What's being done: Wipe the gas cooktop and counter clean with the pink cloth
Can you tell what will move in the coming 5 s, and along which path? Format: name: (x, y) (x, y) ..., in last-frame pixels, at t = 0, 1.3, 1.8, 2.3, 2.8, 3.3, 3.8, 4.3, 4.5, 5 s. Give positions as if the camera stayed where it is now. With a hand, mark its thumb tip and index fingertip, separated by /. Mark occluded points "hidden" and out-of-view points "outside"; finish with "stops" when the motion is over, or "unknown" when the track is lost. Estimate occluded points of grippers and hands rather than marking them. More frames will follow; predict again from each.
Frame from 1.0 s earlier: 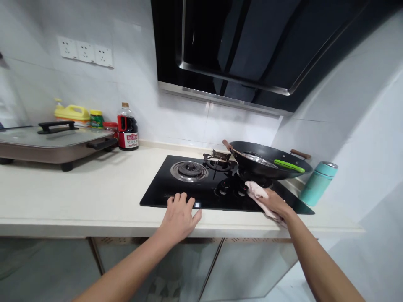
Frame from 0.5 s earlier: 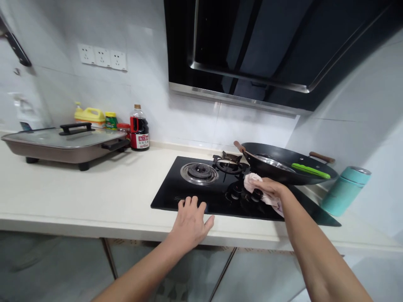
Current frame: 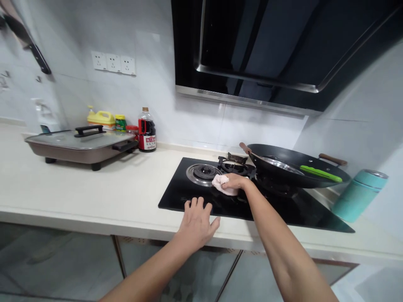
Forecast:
pink cloth: (223, 184) (293, 214) (284, 201) (276, 189) (254, 185) (253, 193) (266, 209) (260, 204) (270, 221) (306, 218)
right hand: (223, 189)/(221, 185) (287, 211)/(290, 210) unknown

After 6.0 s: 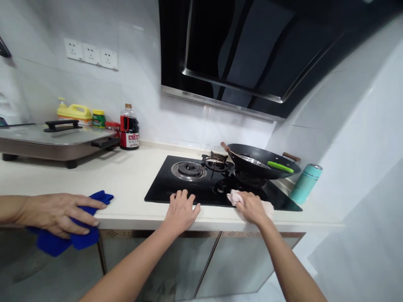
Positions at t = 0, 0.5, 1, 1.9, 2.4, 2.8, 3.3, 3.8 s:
pink cloth: (247, 204) (222, 209) (295, 215) (208, 211) (267, 210) (319, 231) (266, 222) (194, 225)
left hand: (196, 203)/(193, 200) (195, 199)/(192, 200) (197, 201)/(192, 200) (192, 195)/(191, 200) (193, 195)/(191, 201) (195, 196)/(192, 200) (197, 198)/(193, 200) (180, 208)/(176, 196)
right hand: (237, 202)/(235, 198) (217, 217)/(214, 215) (289, 201)/(289, 201) (197, 218)/(196, 211) (263, 204)/(263, 205) (313, 210)/(318, 211) (258, 206)/(263, 208) (185, 203)/(186, 201)

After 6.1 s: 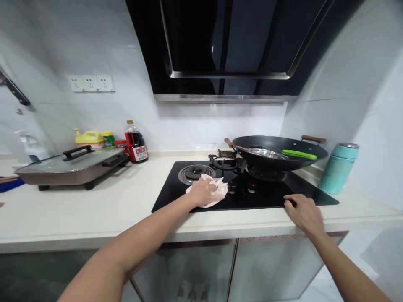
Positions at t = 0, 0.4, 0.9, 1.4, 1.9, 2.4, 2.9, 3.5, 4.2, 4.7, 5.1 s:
pink cloth: hidden (215, 205) (227, 170) (230, 173) (226, 191) (191, 192) (202, 196) (215, 202) (213, 205) (157, 208) (199, 189)

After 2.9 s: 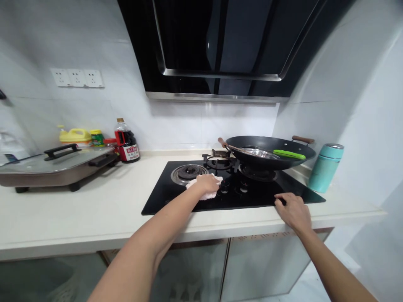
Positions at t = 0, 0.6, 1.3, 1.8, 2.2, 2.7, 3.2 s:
pink cloth: (195, 197) (208, 202) (205, 206) (147, 210) (192, 190) (192, 189) (134, 206)

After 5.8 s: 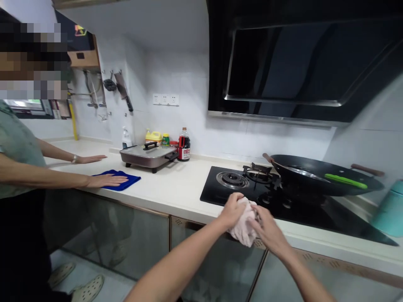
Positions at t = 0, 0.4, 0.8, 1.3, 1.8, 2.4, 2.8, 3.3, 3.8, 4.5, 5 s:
pink cloth: (244, 221) (198, 207) (205, 211) (322, 236) (245, 216) (332, 237) (390, 235) (322, 209) (282, 211) (277, 203) (247, 180)
left hand: (243, 205)/(243, 196) (181, 187)/(181, 188) (183, 188)/(181, 193) (184, 191)/(182, 192) (218, 197)/(216, 197) (217, 197)/(214, 196) (218, 198)/(214, 196) (218, 198)/(214, 196) (217, 199)/(214, 197) stops
right hand: (252, 218)/(251, 208) (194, 225)/(199, 200) (211, 229)/(206, 209) (328, 255)/(327, 237) (250, 236)/(249, 215) (341, 258)/(340, 243) (389, 236)/outside (315, 209)/(318, 203) (284, 212)/(283, 206) (275, 199)/(280, 193) (249, 185)/(252, 175)

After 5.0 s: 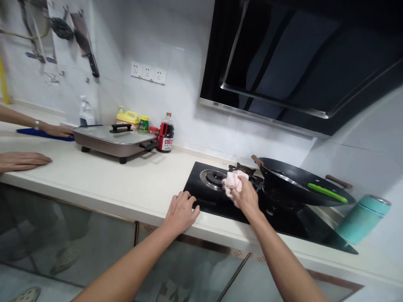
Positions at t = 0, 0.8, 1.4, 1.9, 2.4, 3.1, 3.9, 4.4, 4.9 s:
pink cloth: (233, 184) (222, 199) (255, 214) (306, 227) (213, 209) (263, 217) (287, 215) (276, 205) (261, 197)
left hand: (196, 206)/(196, 204) (198, 201)/(195, 203) (195, 201)/(194, 202) (198, 202)/(194, 201) (197, 197)/(192, 204) (199, 200)/(195, 203) stops
right hand: (235, 190)/(239, 179) (216, 207)/(216, 197) (261, 222)/(257, 210) (304, 230)/(310, 227) (214, 222)/(214, 208) (258, 218)/(258, 213) (283, 208)/(280, 203) (276, 195)/(278, 193) (257, 188)/(263, 194)

